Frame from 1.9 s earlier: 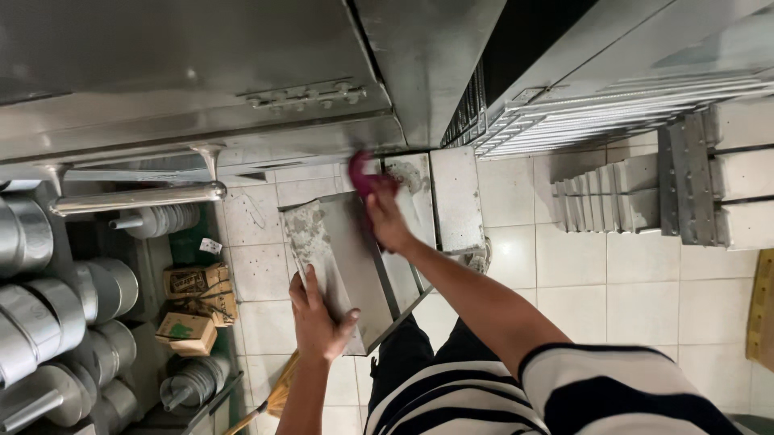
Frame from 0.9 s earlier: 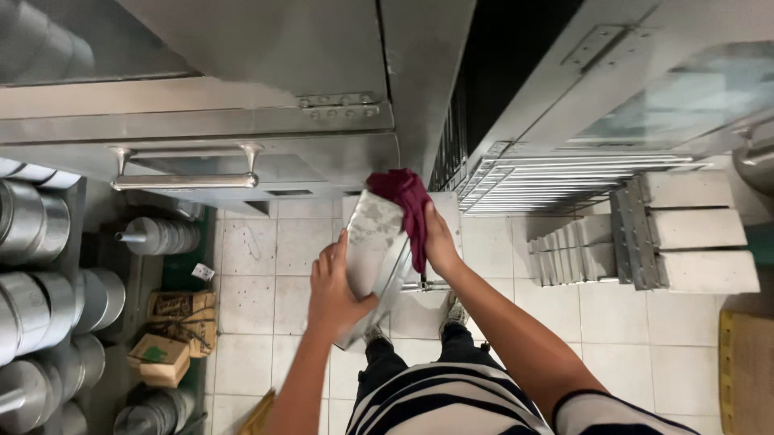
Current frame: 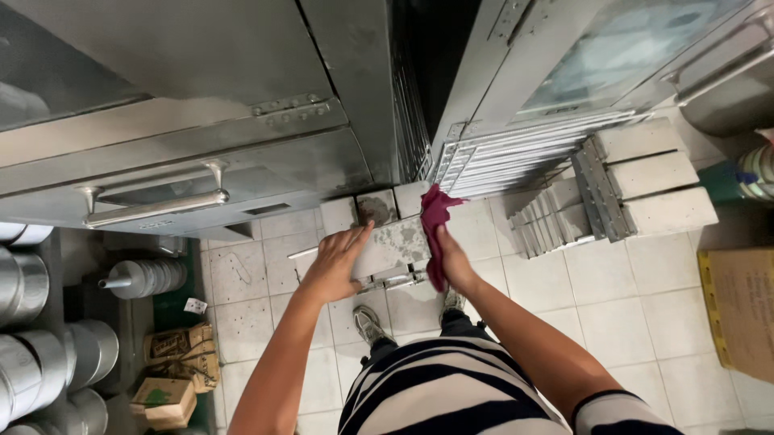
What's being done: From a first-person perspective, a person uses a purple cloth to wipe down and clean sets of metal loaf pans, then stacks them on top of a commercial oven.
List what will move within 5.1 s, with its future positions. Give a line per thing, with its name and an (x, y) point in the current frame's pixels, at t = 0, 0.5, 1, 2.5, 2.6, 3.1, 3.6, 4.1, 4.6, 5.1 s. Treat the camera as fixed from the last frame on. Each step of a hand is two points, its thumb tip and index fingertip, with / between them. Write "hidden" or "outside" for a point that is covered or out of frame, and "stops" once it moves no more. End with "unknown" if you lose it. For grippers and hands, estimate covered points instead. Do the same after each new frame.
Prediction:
purple cloth: (434, 224) (433, 232) (428, 225) (434, 243) (440, 237) (392, 244) (355, 186) (362, 213) (328, 222) (337, 236)
strapped set of metal loaf pans: (369, 254) (369, 248) (368, 248) (354, 242) (354, 243) (351, 236) (340, 238) (339, 236) (341, 243) (342, 245)
left hand: (356, 293)/(370, 231) (381, 276)/(365, 223) (383, 278)/(369, 225) (336, 267)/(371, 237) (342, 263)/(376, 245) (326, 264)/(319, 221) (334, 248)/(304, 234) (335, 245)/(304, 234) (317, 254)/(298, 242) (282, 277)/(297, 249)
right hand: (440, 226)/(433, 231) (439, 229)/(437, 236) (431, 229)/(428, 236) (448, 222)/(432, 238) (456, 220)/(435, 236) (397, 248)/(385, 257) (346, 202)/(354, 197) (360, 229)/(364, 218) (346, 272)/(335, 251) (358, 281)/(340, 253)

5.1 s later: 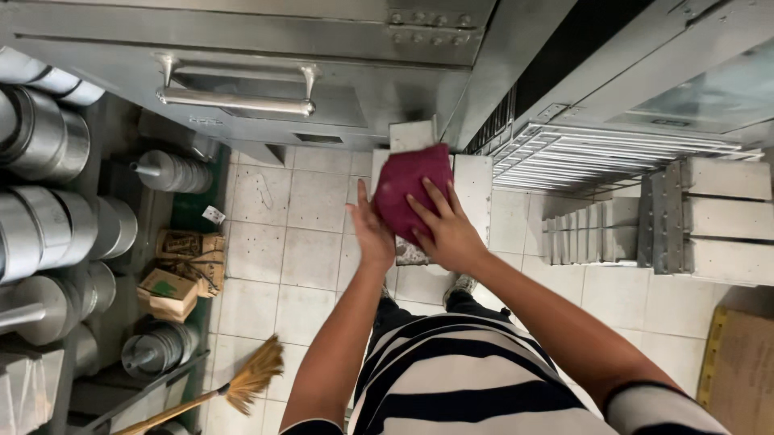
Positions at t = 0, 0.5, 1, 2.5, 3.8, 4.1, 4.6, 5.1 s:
purple cloth: (409, 185) (401, 158) (399, 187) (424, 162) (433, 202) (416, 169) (431, 177) (434, 206)
strapped set of metal loaf pans: (411, 196) (407, 213) (408, 193) (405, 191) (387, 205) (394, 203) (404, 192) (415, 190)
left hand: (347, 210)/(362, 187) (348, 215)/(367, 196) (371, 218)/(378, 213) (376, 224)/(373, 207) (344, 234)/(340, 223) (359, 225)/(354, 212) (377, 222)/(369, 208) (394, 220)/(373, 197)
right hand: (416, 237)/(407, 204) (402, 203)/(401, 169) (395, 228)/(394, 198) (424, 159)/(432, 159) (426, 198)/(430, 194) (408, 183)/(407, 168) (430, 175)/(428, 178) (433, 205)/(427, 203)

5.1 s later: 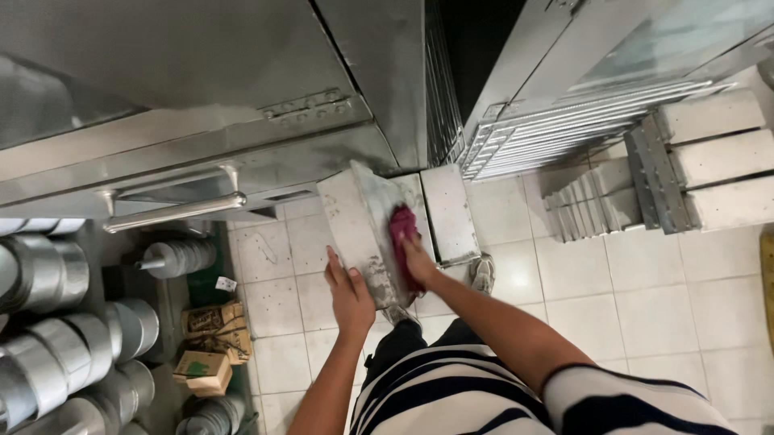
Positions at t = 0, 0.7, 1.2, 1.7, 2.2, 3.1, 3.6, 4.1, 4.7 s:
purple cloth: (404, 236) (441, 239) (460, 212) (454, 225) (457, 225) (453, 225) (455, 221) (450, 230) (463, 233)
strapped set of metal loaf pans: (369, 236) (376, 239) (387, 255) stops
left hand: (353, 274)/(331, 254) (387, 243)/(328, 231) (395, 277)/(349, 217) (392, 298)/(393, 225) (409, 282)/(394, 221) (423, 273)/(393, 220) (422, 278)/(393, 225) (421, 280)/(393, 227) (416, 278)/(390, 226)
right hand: (400, 237)/(398, 234) (440, 216)/(425, 239) (472, 184)/(455, 207) (454, 222)/(445, 219) (461, 218)/(453, 224) (456, 229)/(444, 222) (461, 217)/(454, 218) (449, 223)/(447, 217) (464, 231)/(456, 232)

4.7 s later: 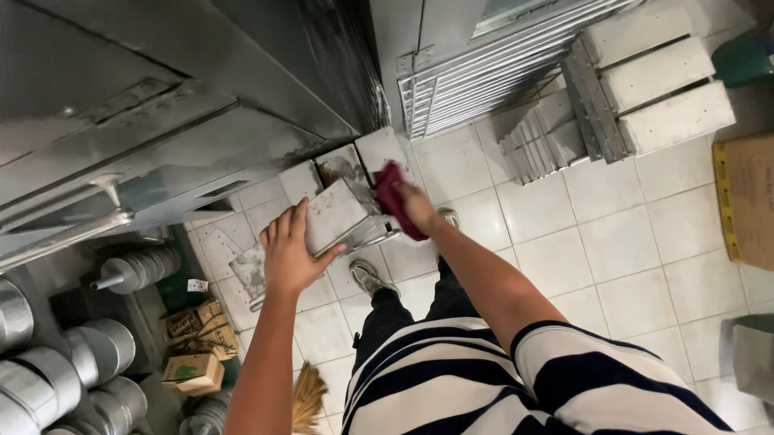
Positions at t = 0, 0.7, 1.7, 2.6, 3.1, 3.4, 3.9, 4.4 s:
purple cloth: (394, 198) (387, 187) (397, 211) (359, 229) (482, 209) (488, 206) (461, 205) (501, 209)
strapped set of metal loaf pans: (308, 239) (304, 236) (304, 232) (296, 233) (322, 238) (330, 264) (325, 278) (325, 269)
left hand: (345, 255)/(306, 207) (343, 250)/(303, 203) (338, 241)/(298, 194) (335, 246)/(295, 194) (330, 248)/(282, 202) (310, 264)/(236, 258) (312, 265)/(249, 281) (356, 278)/(344, 254)
right hand: (393, 197)/(389, 198) (391, 186)/(386, 189) (403, 206)/(406, 203) (384, 220)/(376, 223) (527, 189)/(500, 194) (527, 179)/(497, 183) (485, 185)/(462, 185) (525, 187)/(495, 186)

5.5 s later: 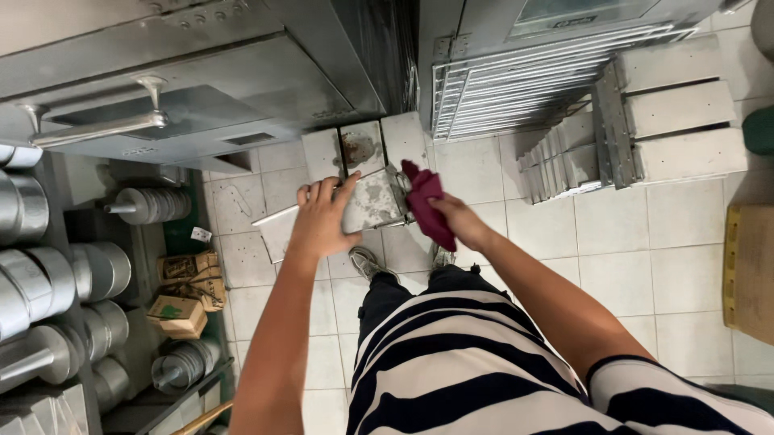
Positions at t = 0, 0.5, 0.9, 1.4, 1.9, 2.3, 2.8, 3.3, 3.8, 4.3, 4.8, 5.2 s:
purple cloth: (427, 205) (409, 182) (412, 186) (405, 173) (415, 188) (481, 147) (470, 171) (411, 191) (427, 179) (461, 168) (470, 167) (462, 148)
strapped set of metal loaf pans: (336, 215) (336, 212) (338, 210) (334, 207) (335, 209) (334, 206) (333, 208) (329, 208) (326, 205) (328, 204) (325, 203) (323, 187)
left hand: (359, 245)/(358, 180) (364, 239)/(360, 178) (363, 240)/(359, 178) (362, 237)/(357, 177) (361, 239)/(356, 178) (361, 236)/(355, 174) (361, 236)/(355, 175) (356, 235)/(351, 174) (355, 234)/(349, 172) (352, 230)/(350, 170) (354, 227)/(347, 167) (382, 204)/(351, 149)
right hand: (426, 210)/(417, 204) (405, 194)/(403, 191) (408, 192)/(405, 190) (403, 185)/(401, 183) (413, 189)/(406, 187) (518, 138)/(485, 137) (477, 160)/(453, 154) (405, 171)/(387, 166) (425, 161)/(408, 157) (461, 155)/(445, 153) (465, 154)/(451, 152) (467, 142)/(453, 140)

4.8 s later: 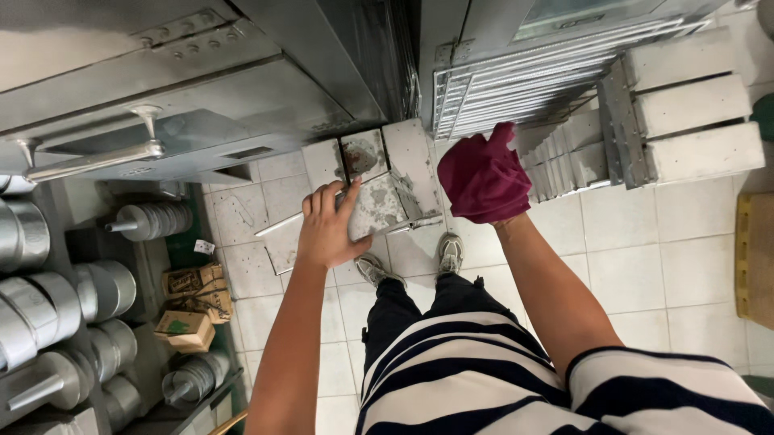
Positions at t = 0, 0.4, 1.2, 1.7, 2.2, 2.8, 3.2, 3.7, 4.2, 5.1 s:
purple cloth: (485, 178) (477, 159) (481, 177) (475, 151) (446, 145) (404, 166) (395, 178) (232, 172) (150, 260) (225, 185)
strapped set of metal loaf pans: (336, 220) (334, 205) (336, 180) (338, 192) stops
left hand: (368, 245)/(359, 185) (398, 222)/(364, 168) (384, 183)/(355, 136) (453, 196)/(439, 159) (420, 186)/(408, 172) (297, 175)/(296, 158) (278, 186)/(273, 172) (120, 175)/(108, 151) (90, 262)/(110, 243) (69, 192)/(80, 180)
right hand: (479, 164)/(464, 163) (482, 153)/(467, 151) (487, 161)/(473, 160) (479, 149)/(468, 150) (447, 138)/(436, 140) (482, 145)/(463, 135) (530, 153)/(516, 132) (404, 164)/(404, 155) (215, 238)/(215, 209) (362, 112)/(361, 111)

